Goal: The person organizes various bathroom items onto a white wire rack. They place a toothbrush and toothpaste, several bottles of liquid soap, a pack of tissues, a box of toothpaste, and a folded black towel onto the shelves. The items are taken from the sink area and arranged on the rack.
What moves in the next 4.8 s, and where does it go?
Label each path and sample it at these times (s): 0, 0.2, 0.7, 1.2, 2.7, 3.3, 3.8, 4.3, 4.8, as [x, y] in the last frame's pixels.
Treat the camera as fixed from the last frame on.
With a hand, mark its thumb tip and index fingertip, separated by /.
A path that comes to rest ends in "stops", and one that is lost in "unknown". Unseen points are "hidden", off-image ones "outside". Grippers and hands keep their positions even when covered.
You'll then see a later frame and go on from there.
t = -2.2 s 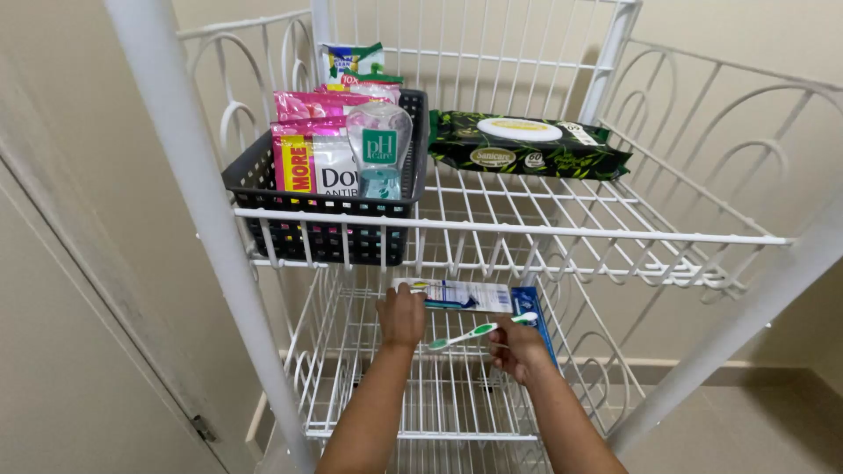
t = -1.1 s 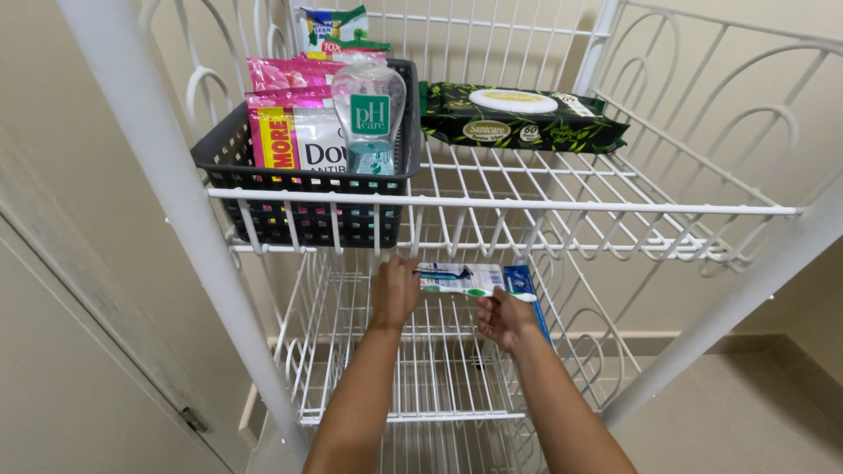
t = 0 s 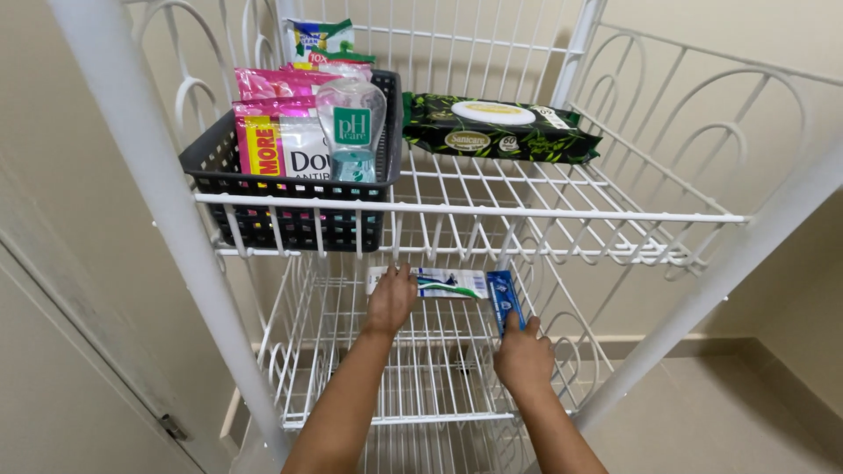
blue disposable razor: [436, 280] [436, 280] [436, 280] [436, 280] [436, 280] [390, 268] [409, 279] [406, 282] [416, 276]
white toothpaste pack: [429, 282] [429, 282] [429, 278] [427, 269] [396, 280] [387, 273] [395, 272] [400, 271] [402, 274]
blue toothpaste tube: [508, 308] [513, 303] [508, 278] [441, 305] [398, 250] [412, 250] stops
left hand: [402, 285]/[405, 284] [407, 283]/[410, 276] [403, 294]/[400, 275] [364, 284]/[357, 276] [355, 293]/[356, 297] [358, 280]/[348, 283] [388, 294]/[372, 274] [397, 293]/[374, 271] [393, 273]/[349, 251]
right hand: [505, 350]/[515, 322] [517, 343]/[521, 313] [518, 335]/[531, 297] [490, 346]/[479, 309] [446, 267]/[437, 251] [434, 280]/[442, 281] [439, 301]/[434, 290] [430, 289]/[430, 280] [445, 285]/[446, 275]

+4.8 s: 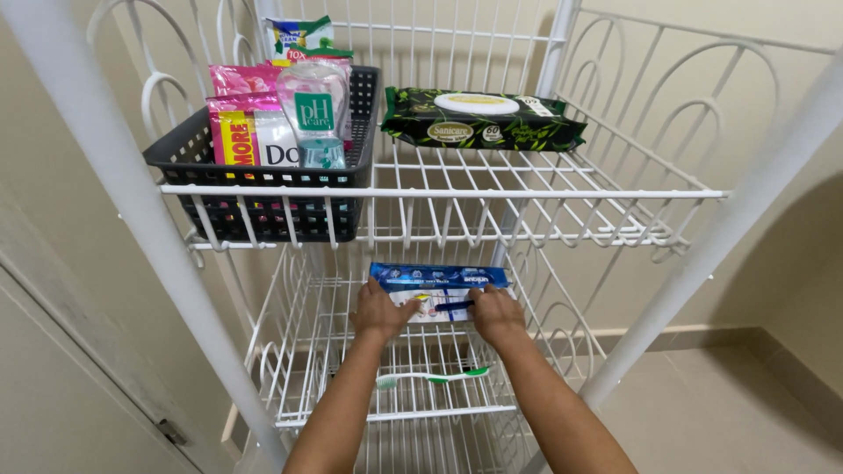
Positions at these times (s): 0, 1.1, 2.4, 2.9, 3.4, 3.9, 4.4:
green and white toothbrush: [433, 378] [459, 297] [435, 270] [435, 270] [435, 270] hidden hidden
blue disposable razor: [454, 305] [468, 306] [450, 274] [450, 274] [450, 274] hidden hidden
white toothpaste pack: [441, 304] [457, 306] [441, 280] stops
blue toothpaste tube: [439, 276] [446, 277] [443, 248] [430, 241] stops
left hand: [419, 300]/[372, 279] [429, 294]/[429, 296] [414, 276]/[382, 257] [425, 288]/[397, 260] [447, 409]/[435, 380] outside outside
right hand: [473, 310]/[472, 299] [493, 297]/[491, 291] [476, 304]/[477, 280] [475, 306]/[479, 283] [447, 396]/[448, 380] outside outside

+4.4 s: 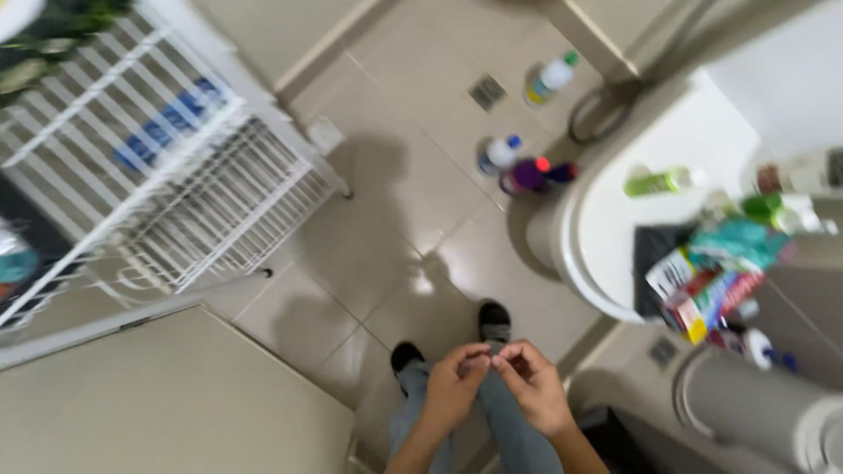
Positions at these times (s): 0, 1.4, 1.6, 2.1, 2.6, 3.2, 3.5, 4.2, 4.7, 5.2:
lime green bottle with white cap: [663, 182] [663, 182] [663, 182] [683, 252] [640, 330] [428, 423] [287, 473] [205, 330] [196, 241] outside
left hand: [482, 366]/[487, 352] [717, 269]/[702, 239] [703, 240]/[701, 202] [704, 261]/[692, 243] [688, 332]/[659, 310] [457, 441]/[415, 415] outside [168, 401]/[153, 370] [175, 306]/[105, 259] [82, 29]/outside
right hand: [497, 365]/[496, 364] [790, 324]/[783, 311] [787, 314]/[782, 301] [760, 308]/[762, 284] [645, 355]/[629, 305] [443, 448]/[411, 396] outside/[268, 453] [183, 369]/[161, 310] [158, 283]/[121, 205] outside

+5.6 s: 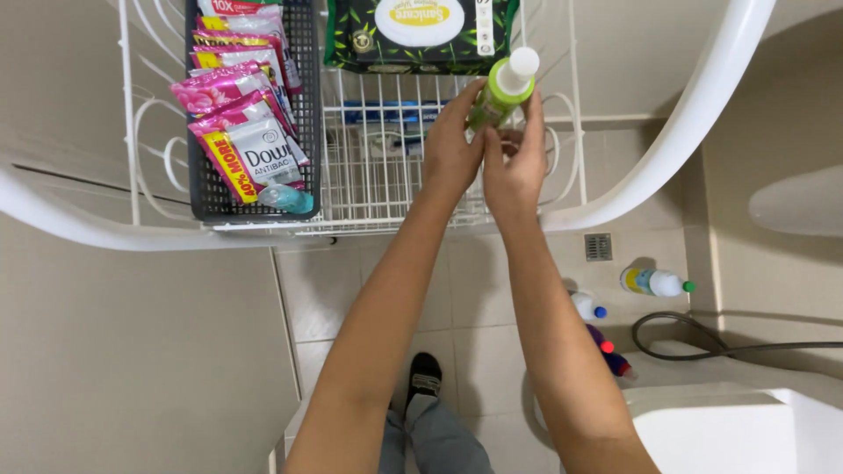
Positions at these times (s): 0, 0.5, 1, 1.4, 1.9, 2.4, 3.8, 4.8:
lime green bottle with white cap: [504, 90] [498, 84] [499, 80] [494, 88] [480, 88] [508, 88] hidden hidden
left hand: [487, 133]/[480, 84] [485, 130]/[472, 83] [486, 125]/[477, 70] [498, 122]/[474, 81] [489, 128]/[473, 81] [482, 124]/[497, 67] [518, 429]/[523, 404] outside
right hand: [490, 137]/[532, 88] [484, 150]/[502, 113] [482, 154]/[521, 96] [479, 161]/[518, 100] [477, 158]/[500, 105] [482, 160]/[506, 118] [525, 429]/[525, 412] outside

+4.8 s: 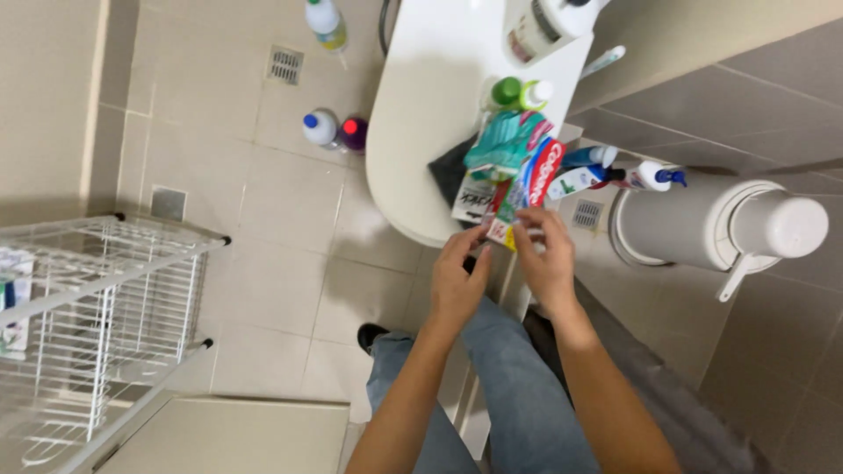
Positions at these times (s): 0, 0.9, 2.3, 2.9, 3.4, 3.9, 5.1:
lime green bottle with white cap: [533, 95] [532, 102] outside outside outside outside outside
left hand: [488, 249]/[488, 226] [534, 187]/[523, 155] outside outside outside outside outside
right hand: [514, 227]/[516, 214] [550, 90]/[565, 73] outside outside outside outside outside

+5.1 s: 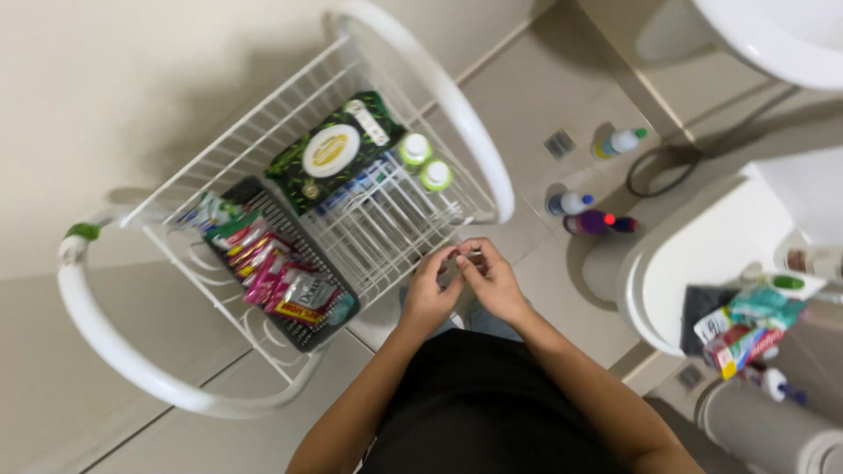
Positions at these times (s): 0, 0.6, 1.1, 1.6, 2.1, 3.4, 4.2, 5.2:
clear bottle with dark green cap: [774, 280] [774, 280] [774, 280] [774, 280] [774, 280] outside [751, 334] [506, 306]
left hand: [464, 276]/[455, 248] [638, 403]/[650, 379] outside [762, 455]/[778, 442] [813, 387]/[810, 368] outside [782, 369]/[766, 334] [523, 324]/[498, 297]
right hand: [460, 261]/[461, 252] [645, 401]/[650, 384] outside [759, 444]/[766, 443] [811, 393]/[818, 392] outside [785, 346]/[800, 318] [522, 334]/[514, 291]

